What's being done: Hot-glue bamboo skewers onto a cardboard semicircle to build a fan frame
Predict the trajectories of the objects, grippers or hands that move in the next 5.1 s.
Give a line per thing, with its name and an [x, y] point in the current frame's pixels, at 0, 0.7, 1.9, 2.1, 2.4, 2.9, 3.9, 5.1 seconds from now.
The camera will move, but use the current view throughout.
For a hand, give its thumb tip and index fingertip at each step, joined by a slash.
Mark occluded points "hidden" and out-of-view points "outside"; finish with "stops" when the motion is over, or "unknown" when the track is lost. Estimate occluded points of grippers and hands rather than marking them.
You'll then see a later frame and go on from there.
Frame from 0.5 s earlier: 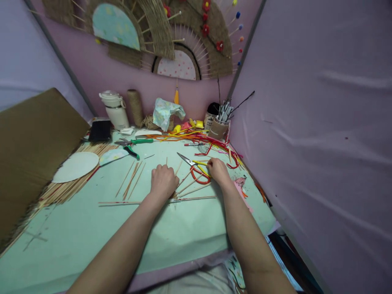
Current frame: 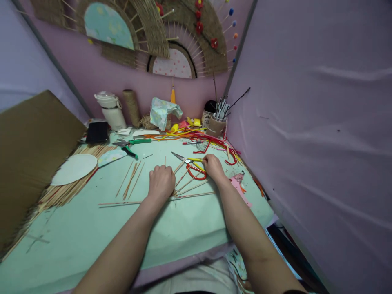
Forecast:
bamboo skewer with red marks: [182, 177] [182, 177] [183, 175] [184, 168] [183, 168] [181, 176] stops
left hand: [172, 172]/[170, 176] [175, 172]/[174, 177] [183, 175]/[185, 176] [177, 175]/[180, 175] [172, 176]/[182, 178] [166, 189]/[172, 191] [161, 199]/[171, 201] [162, 198]/[172, 201]

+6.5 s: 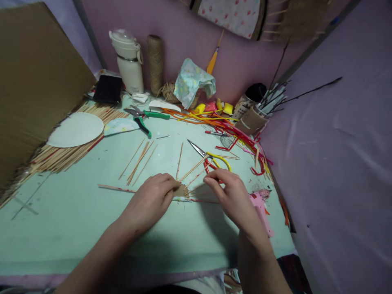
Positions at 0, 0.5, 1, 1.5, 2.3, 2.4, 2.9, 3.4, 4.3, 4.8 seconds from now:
pink hot glue gun: [260, 208] [260, 208] [257, 203] [256, 203] [256, 202] [256, 201] [256, 202] [256, 202] [256, 202] [270, 205]
left hand: [172, 188]/[182, 189] [191, 163]/[189, 166] [192, 161]/[190, 164] [194, 160]/[191, 164] [195, 165]/[192, 167] [194, 164]/[191, 166] [190, 162]/[186, 167] [189, 162]/[186, 166] [178, 146]/[174, 149] [197, 161]/[192, 163]
right hand: [205, 179]/[205, 185] [263, 205]/[263, 204] [257, 213]/[264, 207] [253, 209]/[261, 206] [252, 208]/[259, 206] [252, 208]/[259, 206] [252, 208]/[259, 206] [252, 208]/[259, 206] [251, 208]/[259, 206] [269, 210]/[267, 209]

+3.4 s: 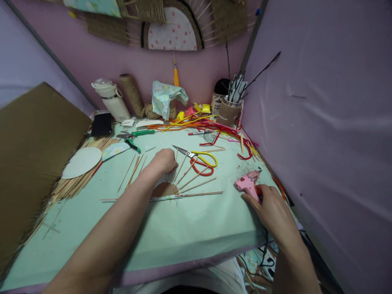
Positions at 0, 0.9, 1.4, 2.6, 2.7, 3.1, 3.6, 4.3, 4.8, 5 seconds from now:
pink hot glue gun: [248, 185] [248, 185] [256, 184] [199, 191] [198, 190] [199, 190] [200, 190] [201, 187] [211, 180] [239, 174]
bamboo skewer with red marks: [186, 172] [186, 172] [185, 173] [152, 165] stops
left hand: [176, 165]/[173, 169] [160, 153]/[158, 157] [183, 162]/[180, 165] [147, 163]/[149, 168] stops
right hand: [245, 192]/[253, 189] [244, 192]/[252, 189] [254, 189]/[257, 189] [187, 192]/[193, 208] [186, 191]/[193, 207] [185, 192]/[193, 208] [185, 192]/[193, 208] [186, 190]/[195, 205] [196, 184]/[201, 193] [223, 179]/[233, 188]

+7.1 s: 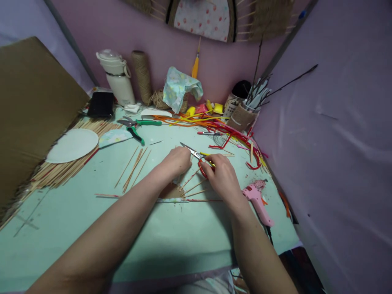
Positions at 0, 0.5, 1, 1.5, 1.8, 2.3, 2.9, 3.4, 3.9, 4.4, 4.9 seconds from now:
left hand: [188, 163]/[187, 165] [188, 163]/[187, 167] [189, 163]/[186, 167] [189, 158]/[185, 161] [176, 152]/[175, 154] [177, 164]/[177, 162] [179, 164]/[177, 162] [171, 201]/[175, 195] [171, 205]/[174, 195] stops
right hand: [202, 161]/[203, 160] [211, 156]/[211, 157] [217, 154]/[217, 155] [216, 155]/[215, 156] [214, 162]/[205, 159] [191, 184]/[179, 184] [187, 186]/[178, 187] [194, 184]/[180, 180] [192, 187]/[179, 183] stops

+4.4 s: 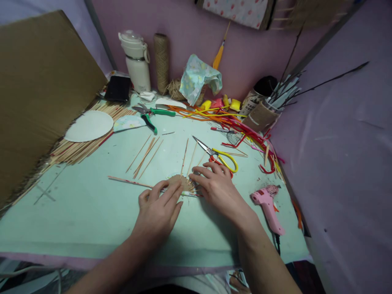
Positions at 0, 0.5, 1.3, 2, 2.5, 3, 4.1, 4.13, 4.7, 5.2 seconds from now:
pink hot glue gun: [266, 207] [266, 207] [266, 207] [266, 207] [266, 207] [266, 207] [266, 207] [266, 207] [266, 207] [264, 198]
left hand: [179, 197]/[183, 187] [179, 198]/[183, 187] [178, 198]/[183, 188] [179, 198]/[183, 188] [179, 198]/[183, 188] [179, 198]/[183, 188] [178, 198]/[184, 186] [178, 198]/[184, 186] [193, 153]/[189, 156] [193, 151]/[187, 154]
right hand: [200, 183]/[188, 178] [199, 182]/[188, 178] [193, 184]/[187, 184] [193, 185]/[187, 184] [197, 181]/[188, 177] [195, 182]/[189, 180] [245, 165]/[232, 156] [250, 166]/[237, 156] [268, 204]/[270, 197] [263, 202]/[267, 204]

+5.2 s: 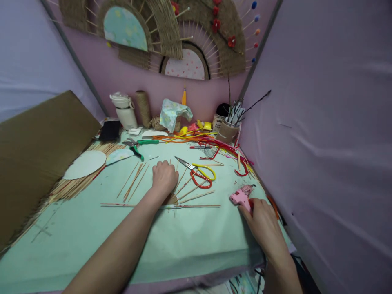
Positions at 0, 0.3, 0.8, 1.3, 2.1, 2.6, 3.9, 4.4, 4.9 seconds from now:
pink hot glue gun: [241, 198] [246, 191] [183, 201] [176, 202] [177, 200] [179, 199] [241, 195] stops
thin pale bamboo skewer: [181, 178] [181, 180] [167, 159] [170, 159] [171, 159] [172, 160] [184, 181] stops
left hand: [175, 170]/[172, 173] [173, 165]/[172, 171] [159, 156]/[160, 162] [159, 157]/[160, 163] [160, 157]/[160, 164] [160, 157]/[160, 164] [176, 171]/[176, 177] stops
right hand: [242, 203]/[247, 205] [244, 198]/[243, 201] [187, 200]/[187, 216] [180, 200]/[185, 216] [180, 199]/[185, 213] [181, 198]/[186, 212] [239, 197]/[253, 193] [241, 196]/[251, 189] [241, 196]/[248, 190]

